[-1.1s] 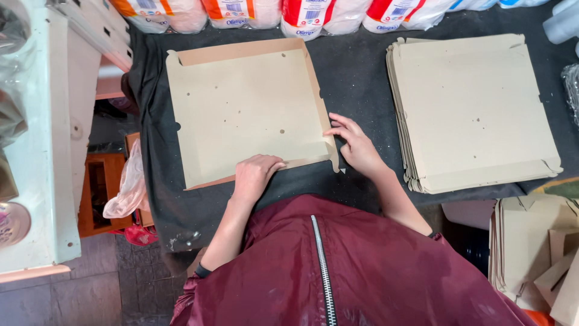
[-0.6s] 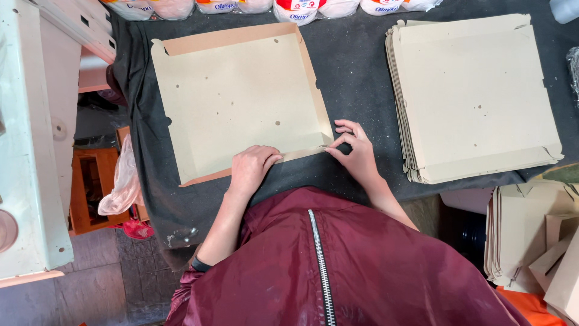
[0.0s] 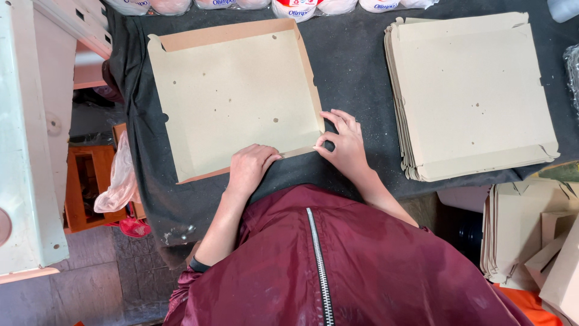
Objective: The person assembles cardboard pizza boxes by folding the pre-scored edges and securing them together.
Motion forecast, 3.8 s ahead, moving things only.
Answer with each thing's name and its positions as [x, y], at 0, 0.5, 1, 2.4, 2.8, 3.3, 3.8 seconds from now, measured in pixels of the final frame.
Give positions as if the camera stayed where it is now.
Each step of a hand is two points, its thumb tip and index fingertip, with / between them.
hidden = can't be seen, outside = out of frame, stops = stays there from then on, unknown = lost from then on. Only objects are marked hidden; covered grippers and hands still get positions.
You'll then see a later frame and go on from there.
partly folded cardboard pizza box: [237, 100] [238, 102] [249, 128] [253, 89] stops
left hand: [280, 156]/[275, 158] [252, 168]/[258, 166] [228, 194]/[226, 194] [315, 144]/[310, 147] [315, 146]/[312, 145] [314, 145]/[314, 143] [315, 148]/[313, 148]
right hand: [316, 148]/[322, 147] [318, 140]/[322, 125] [345, 114]/[335, 101] [334, 147]/[338, 143] [323, 147]/[328, 145] [326, 146]/[330, 145] [322, 149]/[325, 145]

